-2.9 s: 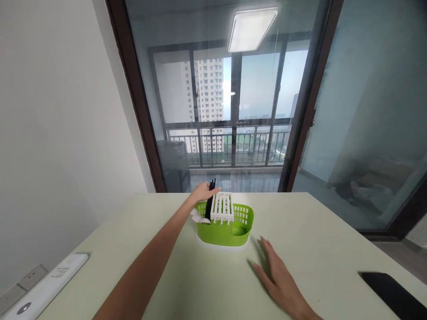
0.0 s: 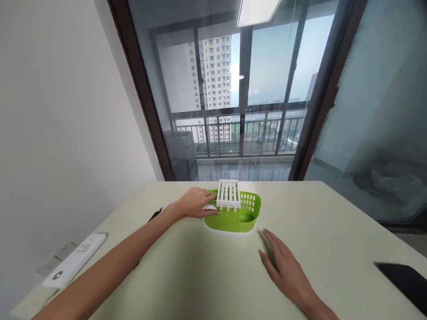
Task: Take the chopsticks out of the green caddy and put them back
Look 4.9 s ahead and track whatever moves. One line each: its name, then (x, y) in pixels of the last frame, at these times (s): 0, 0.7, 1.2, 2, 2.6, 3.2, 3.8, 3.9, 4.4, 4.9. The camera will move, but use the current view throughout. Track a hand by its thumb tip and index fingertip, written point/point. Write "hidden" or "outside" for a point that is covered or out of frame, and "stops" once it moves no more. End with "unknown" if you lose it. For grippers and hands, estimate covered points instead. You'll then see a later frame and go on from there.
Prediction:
bunch of white spoons: (209, 207) (211, 201) (181, 173) (162, 236) (163, 240) (163, 235) stops
green and white utensil caddy: (232, 210) (232, 210) (232, 210) (232, 210) (232, 210) (232, 210) (231, 205) (226, 201) (187, 190) (171, 187)
left hand: (219, 214)/(213, 205) (218, 208)/(209, 200) (174, 160)/(170, 177) (177, 215)/(164, 222) (181, 217)/(171, 221) (193, 192)/(188, 187) (253, 221)/(249, 195) (238, 208)/(238, 193) (186, 185)/(190, 184) (168, 184)/(172, 186)

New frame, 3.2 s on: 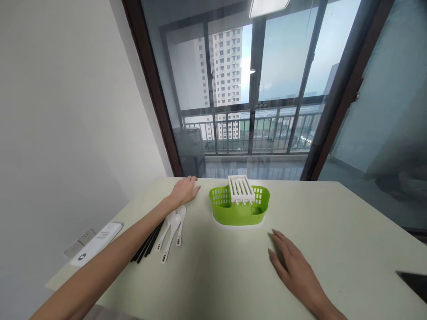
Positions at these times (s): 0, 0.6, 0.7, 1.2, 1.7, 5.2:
bundle of black chopsticks: (149, 243) (149, 243) (149, 243) (149, 243) (149, 243) (150, 233)
green and white utensil caddy: (240, 204) (239, 202) (234, 198) (196, 185) (180, 182) (180, 182)
left hand: (201, 188)/(196, 183) (261, 218)/(258, 193) (246, 205)/(246, 190) (194, 180)/(198, 180) (177, 180)/(181, 181) (148, 244)/(144, 243)

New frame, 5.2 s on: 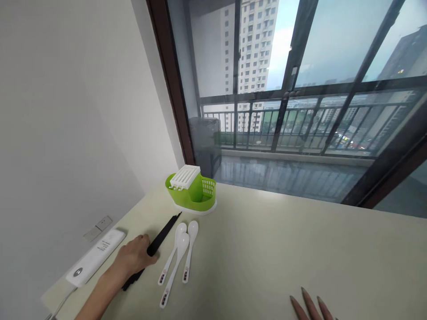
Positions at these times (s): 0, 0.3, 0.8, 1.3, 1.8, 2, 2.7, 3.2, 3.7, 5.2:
bundle of black chopsticks: (153, 249) (148, 246) (147, 241) (227, 238) (252, 229) (251, 218) (239, 263) (252, 279) stops
bunch of white spoons: (179, 258) (179, 258) (179, 258) (179, 258) (179, 258) (179, 258) (179, 258) (179, 258) (180, 246) (300, 305)
left hand: (152, 256)/(148, 252) (147, 251)/(144, 248) (143, 247)/(144, 245) (241, 247)/(231, 264) (259, 225)/(249, 243) (257, 223)/(251, 239) (230, 285)/(229, 268) (223, 272)/(219, 261) (181, 253)/(174, 245) (276, 297)/(284, 280)

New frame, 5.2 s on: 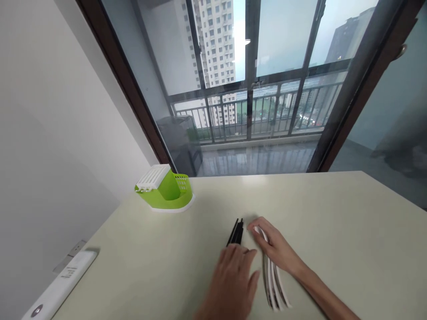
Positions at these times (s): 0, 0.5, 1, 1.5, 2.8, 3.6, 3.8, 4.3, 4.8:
bunch of white spoons: (272, 272) (269, 276) (266, 265) stops
green and white utensil caddy: (165, 189) (167, 191) (211, 183) (248, 187) stops
left hand: (254, 272)/(259, 255) (163, 183)/(156, 173) (220, 179)/(213, 171) (258, 187)/(258, 174) (209, 244)/(213, 247) (227, 265)/(211, 253) (228, 271)/(212, 253) (228, 269)/(213, 254) (228, 267)/(213, 254)
right hand: (254, 230)/(249, 233) (250, 236)/(246, 243) (248, 234)/(245, 237) (254, 223)/(252, 223) (273, 221)/(276, 233) (273, 221)/(272, 231) (273, 221)/(271, 230) (272, 222)/(269, 229) (272, 222)/(268, 228)

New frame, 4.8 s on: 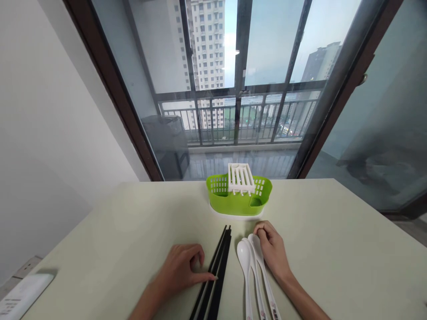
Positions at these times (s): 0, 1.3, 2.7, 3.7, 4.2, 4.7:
pair of black chopsticks: (207, 274) (205, 267) (187, 225) (206, 235) (211, 217) (226, 168)
left hand: (215, 281)/(199, 266) (210, 272)/(199, 266) (184, 230)/(185, 231) (208, 244)/(215, 247) (211, 244)/(214, 244) (199, 230)/(204, 243)
right hand: (260, 229)/(256, 236) (258, 229)/(254, 235) (259, 230)/(255, 234) (198, 227)/(200, 233) (201, 197)/(211, 210) (228, 140)/(234, 154)

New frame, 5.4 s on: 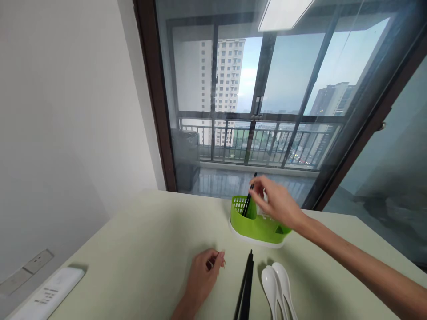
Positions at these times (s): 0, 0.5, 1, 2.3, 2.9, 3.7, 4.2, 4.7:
pair of black chopsticks: hidden hidden hidden (251, 284) (232, 276) (227, 281) (224, 271) (232, 246)
left hand: (224, 251)/(224, 268) (222, 251)/(221, 269) (225, 254)/(224, 271) (228, 258)/(226, 276) (234, 288)/(234, 295) (229, 277)/(229, 282) (229, 274)/(227, 286) (231, 263)/(231, 263)
right hand: (250, 192)/(249, 186) outside outside outside outside (227, 285)/(231, 276) (219, 239)/(234, 254) (232, 235)/(244, 248)

